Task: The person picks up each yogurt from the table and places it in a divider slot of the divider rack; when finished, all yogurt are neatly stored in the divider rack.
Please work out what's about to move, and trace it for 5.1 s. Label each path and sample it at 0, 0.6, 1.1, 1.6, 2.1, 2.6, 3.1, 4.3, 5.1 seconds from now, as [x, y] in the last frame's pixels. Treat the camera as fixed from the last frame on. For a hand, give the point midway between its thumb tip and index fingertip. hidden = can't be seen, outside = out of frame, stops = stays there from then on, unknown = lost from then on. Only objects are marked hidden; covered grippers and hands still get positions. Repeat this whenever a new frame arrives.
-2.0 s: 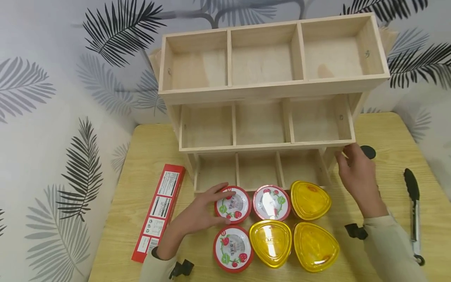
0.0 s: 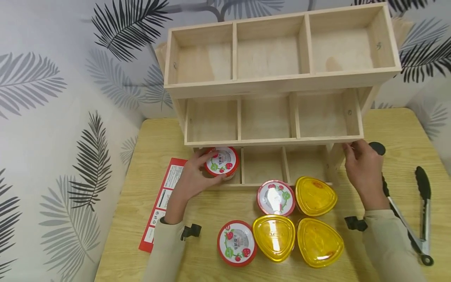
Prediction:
round yogurt cup with red strawberry lid: [237, 243] [237, 243] [237, 243] [237, 243] [236, 241] [223, 201] [257, 165] [266, 156] [264, 157]
left hand: [223, 162] [226, 165] [224, 165] [234, 227] [237, 241] [228, 204] [257, 171] [266, 157] [261, 191]

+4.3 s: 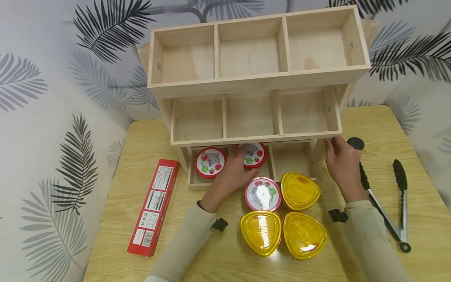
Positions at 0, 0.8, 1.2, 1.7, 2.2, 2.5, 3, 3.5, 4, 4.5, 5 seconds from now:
round yogurt cup with red strawberry lid: [263, 195] [263, 195] [263, 195] [263, 195] [262, 194] [259, 192] [263, 173] [278, 160] [290, 154] [297, 155] [296, 158]
left hand: [254, 155] [248, 188] [255, 195] [257, 197] [254, 197] [251, 195] [256, 180] [270, 168] [282, 159] [290, 159] [289, 162]

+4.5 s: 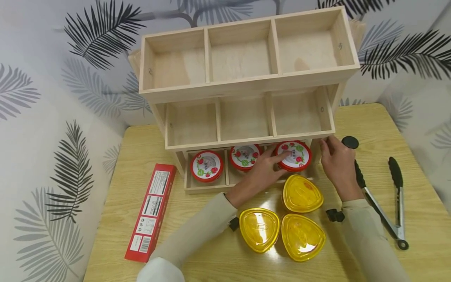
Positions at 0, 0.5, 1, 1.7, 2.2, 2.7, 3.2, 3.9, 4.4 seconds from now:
yogurt cup with yellow triangular lid: [303, 237] [303, 237] [303, 237] [303, 237] [303, 237] [303, 237] [302, 236] [335, 201] hidden
left hand: [286, 159] [285, 162] [284, 162] [176, 162] [185, 149] stops
right hand: [314, 138] [314, 138] [314, 139] [314, 139] [320, 167] [309, 234] [295, 244] [331, 216] unknown

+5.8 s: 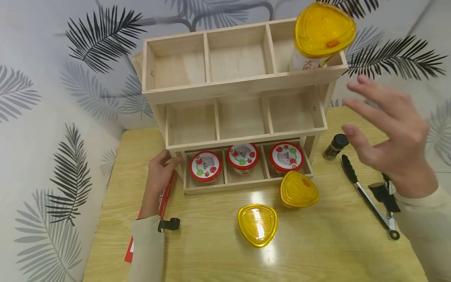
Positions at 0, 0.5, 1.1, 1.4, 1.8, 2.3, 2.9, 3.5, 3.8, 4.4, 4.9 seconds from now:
yogurt cup with yellow triangular lid: [299, 190] [299, 190] [298, 189] [298, 189] [297, 188] [292, 157] [252, 24] [243, 39] stops

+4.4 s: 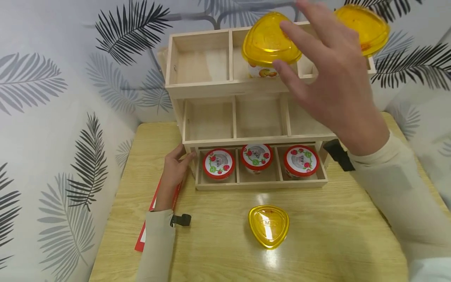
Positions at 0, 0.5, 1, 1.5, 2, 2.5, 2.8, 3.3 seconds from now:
yogurt cup with yellow triangular lid: [268, 226] [268, 226] [268, 226] [269, 226] [258, 203] [187, 42] [188, 24] [196, 47]
right hand: [274, 53] [277, 157] [269, 234] [269, 235] [263, 212] [199, 81] [189, 51] [196, 69]

